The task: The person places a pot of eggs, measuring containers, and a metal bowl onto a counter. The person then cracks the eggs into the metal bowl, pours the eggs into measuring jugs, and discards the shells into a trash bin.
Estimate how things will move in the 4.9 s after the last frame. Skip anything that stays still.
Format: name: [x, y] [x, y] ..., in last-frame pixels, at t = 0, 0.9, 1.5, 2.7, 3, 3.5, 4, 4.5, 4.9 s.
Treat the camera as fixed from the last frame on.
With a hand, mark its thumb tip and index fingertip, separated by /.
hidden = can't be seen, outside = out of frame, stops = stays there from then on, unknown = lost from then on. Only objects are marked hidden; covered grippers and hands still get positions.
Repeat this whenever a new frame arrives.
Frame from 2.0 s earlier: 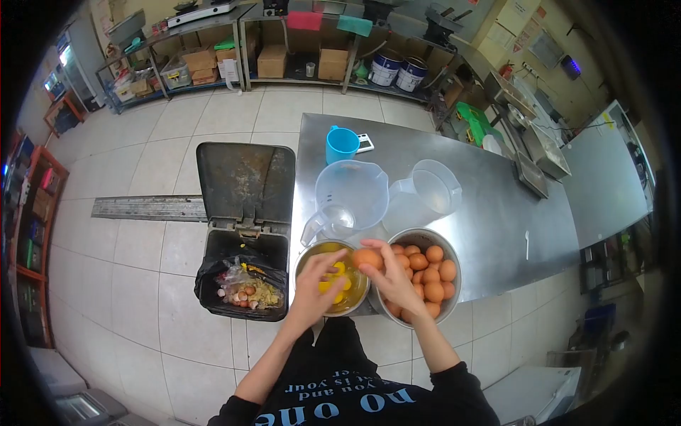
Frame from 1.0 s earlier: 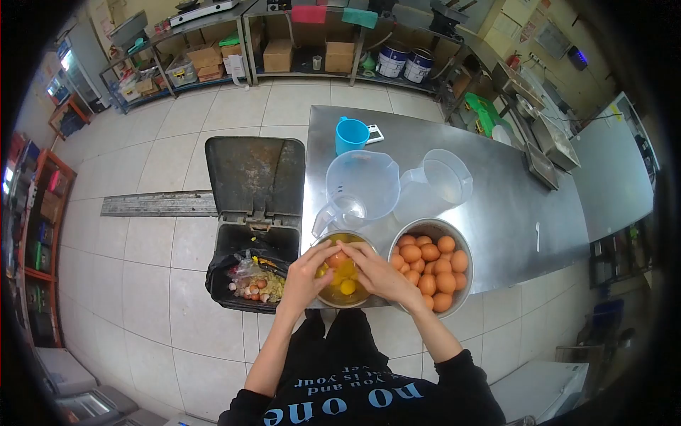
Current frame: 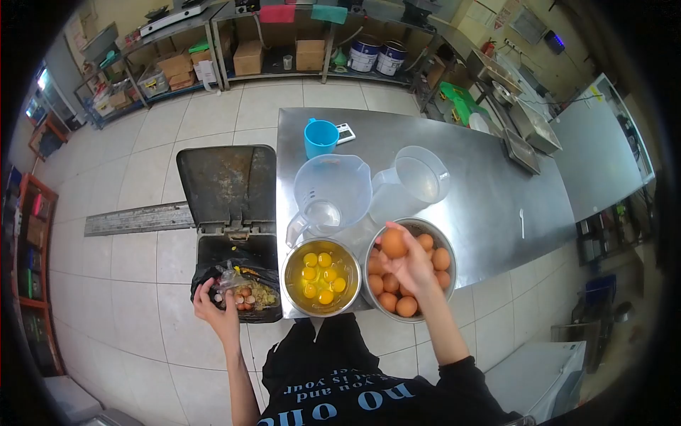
brown egg: [394, 243] [329, 271] [308, 271] hidden hidden hidden hidden hidden hidden
brown egg: hidden hidden hidden [391, 244] [357, 253] [335, 269] [319, 266] [287, 284] hidden
left hand: [229, 292]/[212, 278] [328, 282]/[325, 256] [310, 281]/[309, 257] [240, 288]/[233, 278] [310, 276]/[308, 258] [333, 281]/[326, 256] [324, 276]/[314, 254] [299, 292]/[282, 267] [234, 299]/[209, 286]
right hand: [380, 247]/[381, 229] [335, 281]/[327, 253] [334, 276]/[314, 253] [394, 243]/[383, 230] [353, 258]/[351, 237] [339, 275]/[328, 254] [328, 271]/[318, 251] [297, 295]/[287, 264] [379, 283]/[373, 271]

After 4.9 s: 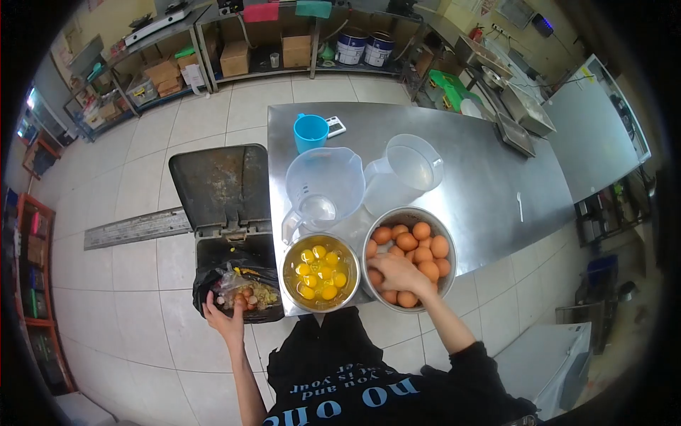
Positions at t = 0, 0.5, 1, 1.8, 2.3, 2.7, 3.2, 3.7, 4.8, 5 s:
small metal bowl: [320, 273] [320, 273] [320, 273] [320, 273] [320, 273] [320, 273] [320, 273] [320, 273] [308, 285] [333, 211]
brown egg: [376, 276] [357, 245] [333, 270] [316, 262] [311, 261] [312, 266] [222, 307] hidden hidden hidden
left hand: [235, 300]/[208, 289] [253, 282]/[236, 269] [335, 280]/[331, 249] [316, 271]/[312, 247] [305, 268]/[307, 245] [300, 269]/[310, 252] [231, 315]/[214, 298] [213, 306]/[208, 305] [228, 318]/[223, 314] [230, 319]/[223, 317]
right hand: [378, 275]/[372, 262] [357, 255]/[355, 235] [338, 270]/[330, 251] [328, 266]/[311, 238] [329, 261]/[311, 239] [331, 268]/[312, 245] [235, 306]/[225, 283] [260, 329]/[248, 313] [347, 302]/[341, 303] [384, 235]/[372, 236]

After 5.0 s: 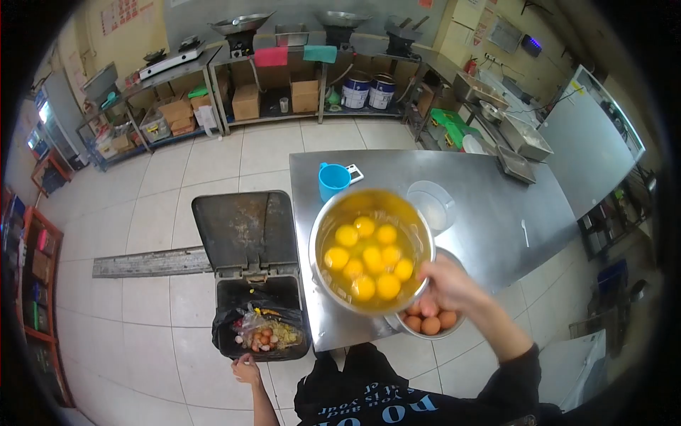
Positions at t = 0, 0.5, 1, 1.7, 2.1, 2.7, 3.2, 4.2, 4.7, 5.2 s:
small metal bowl: [371, 251] [383, 177] [376, 181] [389, 213] [335, 320] [351, 307] stops
brown egg: hidden hidden hidden hidden hidden [436, 294] [386, 285] [352, 296] [344, 299] hidden
left hand: [253, 357]/[246, 355] [252, 373]/[237, 375] [255, 373]/[246, 377] [232, 324]/[228, 320] [299, 329]/[297, 322] [290, 320]/[282, 312] [315, 310]/[311, 298] [357, 308]/[348, 286] [352, 309]/[346, 289] [259, 330]/[237, 318]
right hand: [416, 269]/[404, 272] [415, 194]/[407, 191] [407, 201]/[412, 166] [412, 249]/[406, 242] [365, 335]/[360, 338] [433, 296]/[431, 283] [384, 292]/[381, 276] [360, 301]/[349, 281] [358, 310]/[344, 286] [401, 310]/[393, 302]

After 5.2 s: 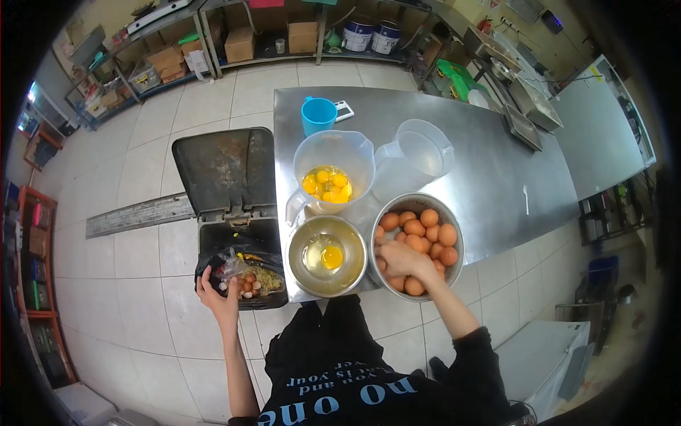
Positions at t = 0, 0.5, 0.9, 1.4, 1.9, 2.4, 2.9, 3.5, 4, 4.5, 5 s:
brown egg: [381, 263] [370, 231] [351, 238] [327, 253] hidden hidden hidden hidden hidden hidden hidden
brown egg: hidden hidden hidden hidden [412, 240] [365, 234] [342, 246] [319, 247] [311, 265] hidden hidden
brown egg: hidden hidden hidden hidden hidden hidden hidden hidden [389, 253] [395, 248] [368, 229]
left hand: [231, 278]/[209, 265] [251, 259]/[240, 247] [346, 251]/[346, 224] [330, 264]/[318, 238] [246, 275]/[222, 260] [308, 258]/[299, 238] [341, 257]/[331, 230] [324, 257]/[313, 237] [322, 271]/[301, 243] [237, 280]/[210, 267] [286, 263]/[264, 241]
right hand: [385, 264]/[376, 253] [370, 238]/[368, 218] [348, 243]/[343, 222] [328, 267]/[320, 239] [410, 247]/[407, 227] [361, 240]/[358, 220] [345, 253]/[337, 224] [327, 252]/[314, 233] [323, 274]/[311, 238] [386, 254]/[387, 244] [367, 237]/[360, 218]

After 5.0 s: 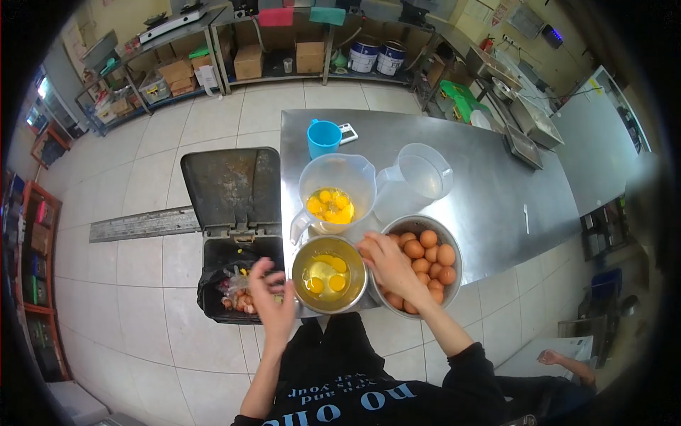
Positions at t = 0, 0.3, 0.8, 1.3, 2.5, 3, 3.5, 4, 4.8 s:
brown egg: [368, 248] [351, 262] [327, 266] [299, 281] hidden hidden hidden hidden hidden
brown egg: hidden hidden hidden hidden [361, 251] [329, 262] [294, 285] hidden hidden
brown egg: hidden hidden hidden hidden hidden hidden hidden [405, 264] [354, 252]
left hand: [289, 279]/[268, 257] [353, 277]/[350, 241] [330, 277]/[326, 251] [305, 286]/[292, 262] [337, 268]/[338, 242] [327, 272]/[326, 247] [308, 296]/[285, 269] [233, 304]/[208, 301] [331, 270]/[328, 247]
right hand: [367, 257]/[361, 238] [353, 261]/[347, 247] [336, 274]/[326, 249] [343, 279]/[343, 252] [354, 253]/[352, 232] [340, 273]/[320, 244] [304, 299]/[280, 268] [404, 269]/[399, 255] [353, 256]/[348, 239]

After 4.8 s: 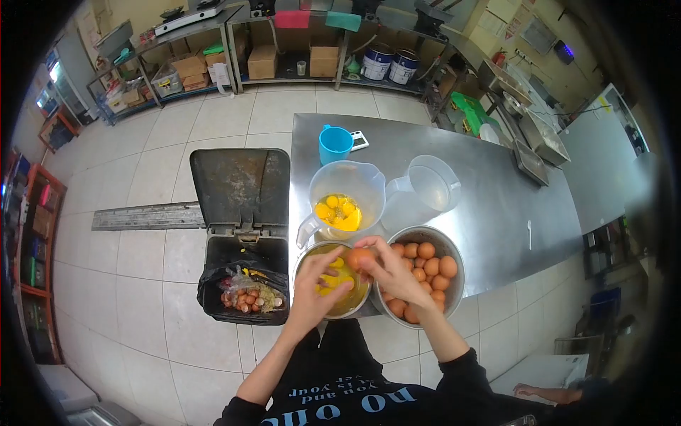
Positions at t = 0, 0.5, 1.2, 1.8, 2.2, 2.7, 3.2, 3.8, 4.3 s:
brown egg: [361, 259] [340, 268] [314, 284] hidden hidden hidden hidden hidden hidden
brown egg: hidden hidden hidden [435, 266] [374, 261] [348, 269] [338, 267] hidden hidden
left hand: [337, 275]/[335, 253] [347, 279]/[340, 257] [324, 288]/[307, 268] [223, 283]/[201, 274] [273, 272]/[262, 256] [343, 282]/[344, 257] [326, 287]/[327, 264] [251, 296]/[236, 278] [265, 283]/[264, 264]
right hand: [360, 263]/[356, 246] [347, 277]/[337, 255] [351, 286]/[340, 259] [443, 260]/[436, 252] [369, 267]/[369, 250] [346, 276]/[343, 254] [345, 285]/[333, 261] [398, 283]/[388, 272] [375, 260]/[376, 243]

